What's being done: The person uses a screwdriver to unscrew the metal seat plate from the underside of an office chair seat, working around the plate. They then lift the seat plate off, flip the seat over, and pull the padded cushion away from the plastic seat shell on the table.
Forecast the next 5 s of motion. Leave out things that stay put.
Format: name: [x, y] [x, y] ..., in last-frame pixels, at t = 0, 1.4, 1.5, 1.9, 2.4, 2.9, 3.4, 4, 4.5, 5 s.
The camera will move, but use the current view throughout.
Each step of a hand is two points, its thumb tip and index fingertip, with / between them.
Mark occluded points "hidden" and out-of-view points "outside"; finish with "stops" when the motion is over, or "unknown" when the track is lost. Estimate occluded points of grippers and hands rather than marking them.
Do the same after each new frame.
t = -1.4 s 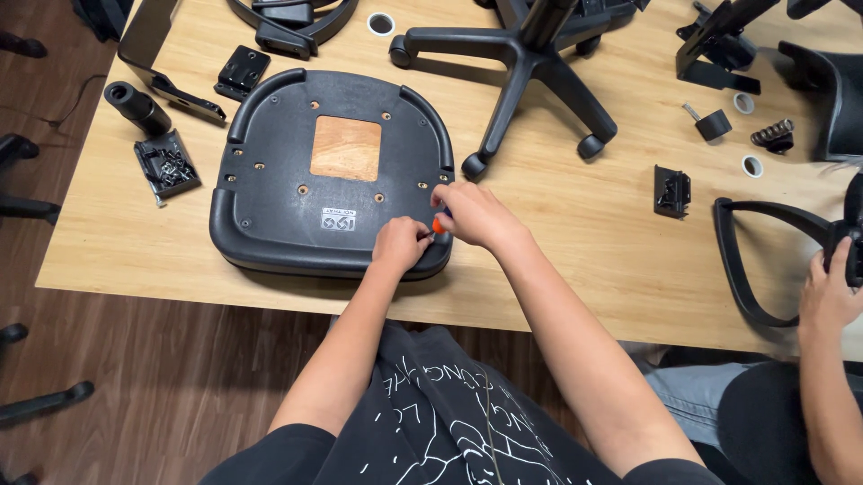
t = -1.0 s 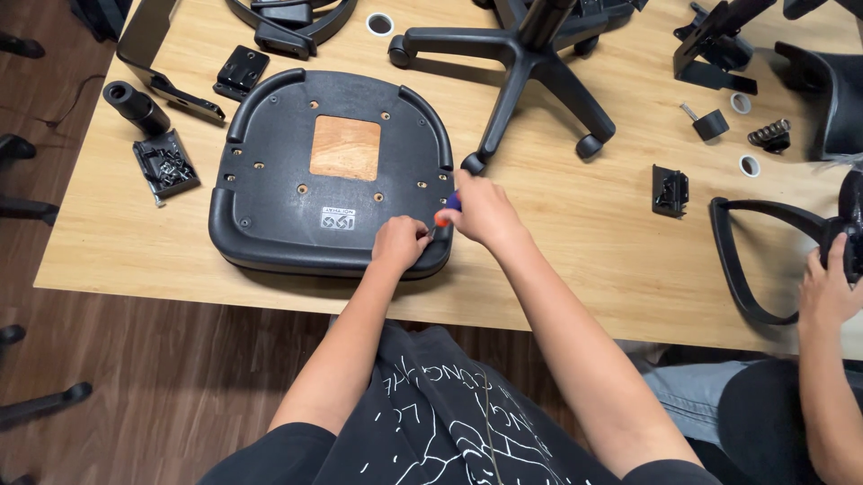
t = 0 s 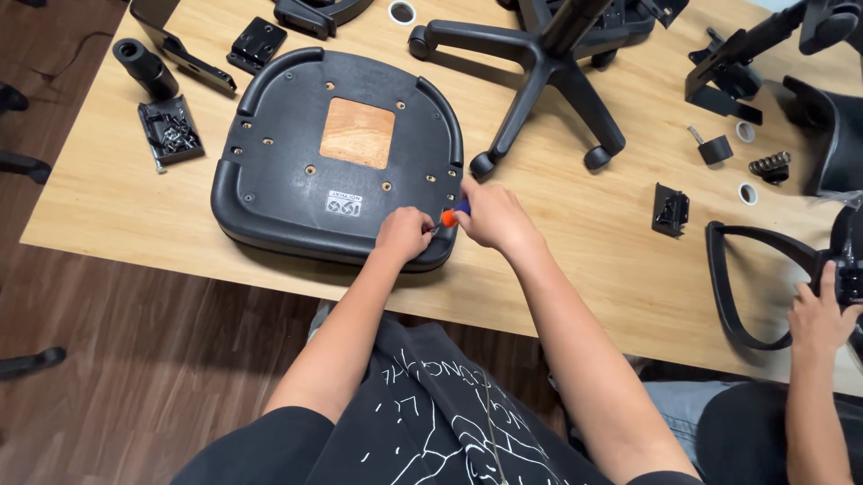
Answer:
right hand: [458, 214]/[465, 198] [456, 225]/[449, 203] [444, 229]/[455, 187] [457, 224]/[451, 206] [449, 209]/[474, 219] [442, 214]/[472, 227] [458, 232]/[460, 186] [454, 190]/[468, 206] [467, 219]/[444, 207] [457, 210]/[457, 220]

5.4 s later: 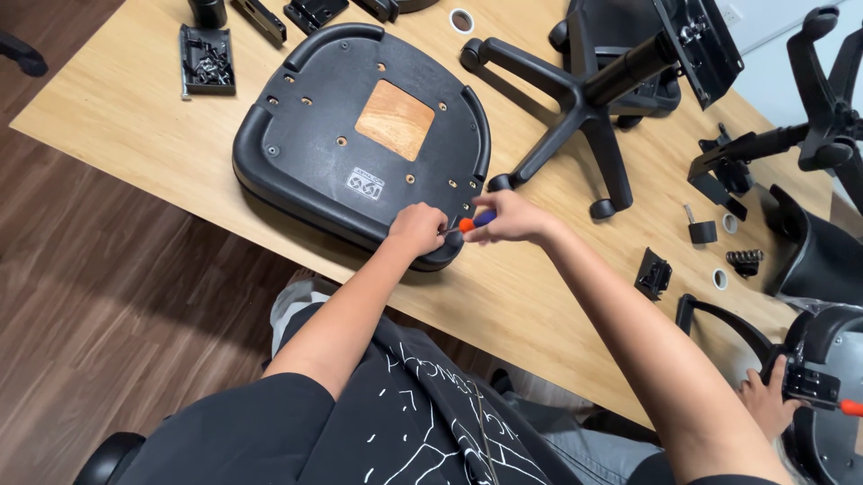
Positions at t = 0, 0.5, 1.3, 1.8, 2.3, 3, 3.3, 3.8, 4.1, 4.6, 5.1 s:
right hand: [469, 238]/[473, 204] [491, 248]/[458, 232] [465, 235]/[468, 203] [471, 239]/[472, 205] [458, 231]/[476, 212] [468, 225]/[490, 234] [464, 230]/[480, 214] [455, 230]/[470, 192] [473, 229]/[479, 218] [472, 227]/[480, 222] [466, 229]/[476, 220]

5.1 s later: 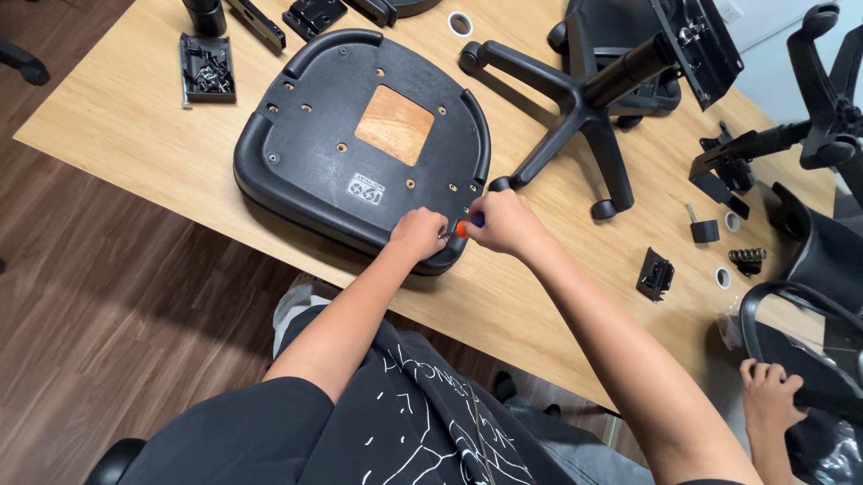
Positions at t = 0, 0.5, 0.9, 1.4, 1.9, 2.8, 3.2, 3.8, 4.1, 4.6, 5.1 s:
right hand: [466, 229]/[476, 220] [469, 227]/[474, 213] [477, 223]/[487, 227] [475, 224]/[483, 226] [477, 225]/[479, 220] [475, 206]/[483, 216] [473, 201]/[482, 209] [478, 231]/[477, 211] [467, 201]/[476, 208] [455, 213]/[477, 197] [458, 232]/[475, 203]

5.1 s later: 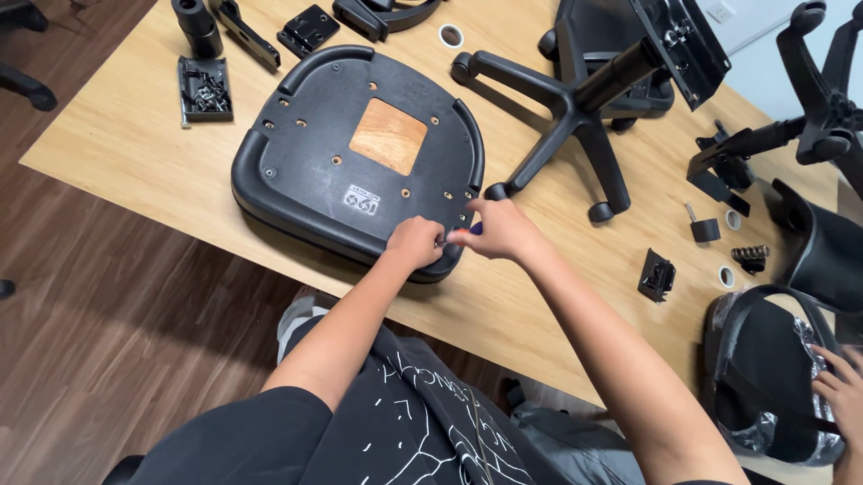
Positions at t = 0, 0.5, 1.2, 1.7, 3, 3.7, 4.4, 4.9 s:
orange and blue screwdriver: [464, 233] [464, 237] [470, 242] [498, 216] [229, 18] outside outside outside
left hand: [437, 248]/[437, 243] [436, 249]/[437, 244] [438, 250]/[440, 246] [441, 215]/[438, 208] [220, 75]/[217, 73] [251, 9]/[251, 16] [275, 65]/[272, 78] [271, 100]/[264, 103]
right hand: [452, 239]/[469, 210] [458, 245]/[478, 224] [487, 245]/[486, 237] [504, 224]/[507, 216] [325, 102]/[317, 109] [276, 53]/[276, 58] [330, 78]/[325, 84] [374, 120]/[369, 124]

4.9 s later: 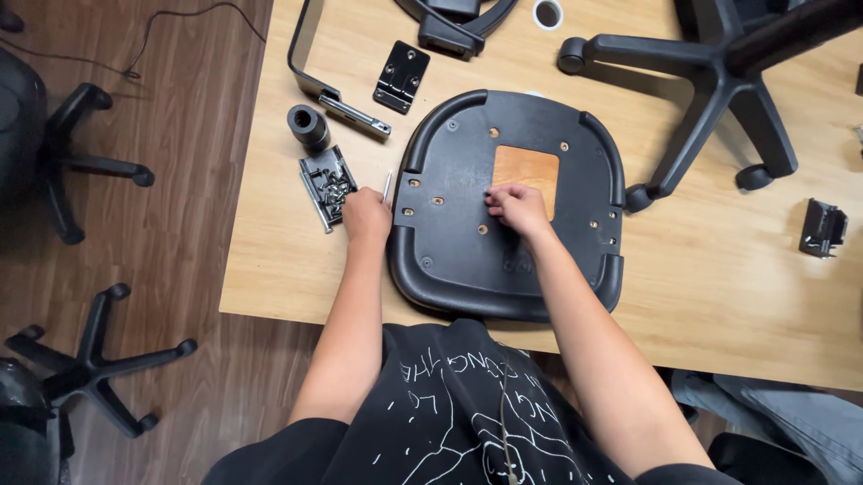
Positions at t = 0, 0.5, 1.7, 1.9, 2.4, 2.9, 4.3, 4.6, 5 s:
black plastic seat shell: [507, 203] [507, 203] [513, 194] [514, 182] [562, 102] [555, 133] [502, 195] [507, 201] [496, 191]
left hand: [387, 201]/[382, 205] [384, 175]/[377, 182] [397, 143]/[395, 166] [399, 135]/[395, 160] [372, 93]/[389, 94] [394, 122]/[376, 88] [389, 168]/[383, 178] [399, 165]/[390, 183] [391, 123]/[376, 129]
right hand: [493, 190]/[488, 193] [590, 200]/[612, 189] [618, 197]/[624, 206] [626, 183]/[630, 190] [780, 112]/[736, 100] [727, 163]/[745, 97] [633, 193]/[615, 207] [636, 192]/[639, 197] [597, 121]/[605, 110]

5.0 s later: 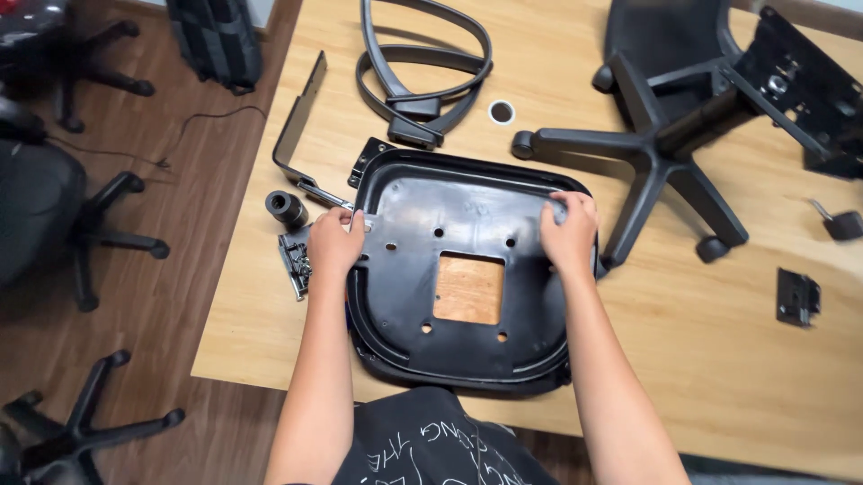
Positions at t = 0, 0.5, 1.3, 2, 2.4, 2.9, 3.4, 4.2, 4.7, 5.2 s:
black plastic seat shell: [468, 269] [458, 257] [475, 245] [475, 245] [475, 245] [475, 245] [475, 245] [475, 245] [456, 250] [440, 180]
black loop armrest: [423, 48] [423, 48] [420, 11] [426, 31] [438, 24] [514, 11] [527, 32] [502, 53] stops
black loop armrest: [417, 89] [417, 89] [417, 89] [419, 82] [420, 84] [409, 51] [411, 30] [394, 36] stops
left hand: [360, 213]/[349, 217] [340, 184]/[330, 185] [373, 89]/[367, 83] [410, 113]/[384, 76] [411, 113]/[384, 78] [421, 72]/[386, 51] [427, 50]/[387, 14] [436, 116]/[411, 117] [354, 196]/[349, 206] [329, 108]/[329, 117]
right hand: [547, 207]/[554, 197] [474, 151]/[477, 142] [428, 86]/[428, 59] [420, 96]/[434, 71] [431, 82]/[447, 66] [477, 53]/[501, 54] [490, 61]/[512, 64] [499, 102]/[503, 99] [547, 179]/[568, 160] [551, 168]/[573, 169]

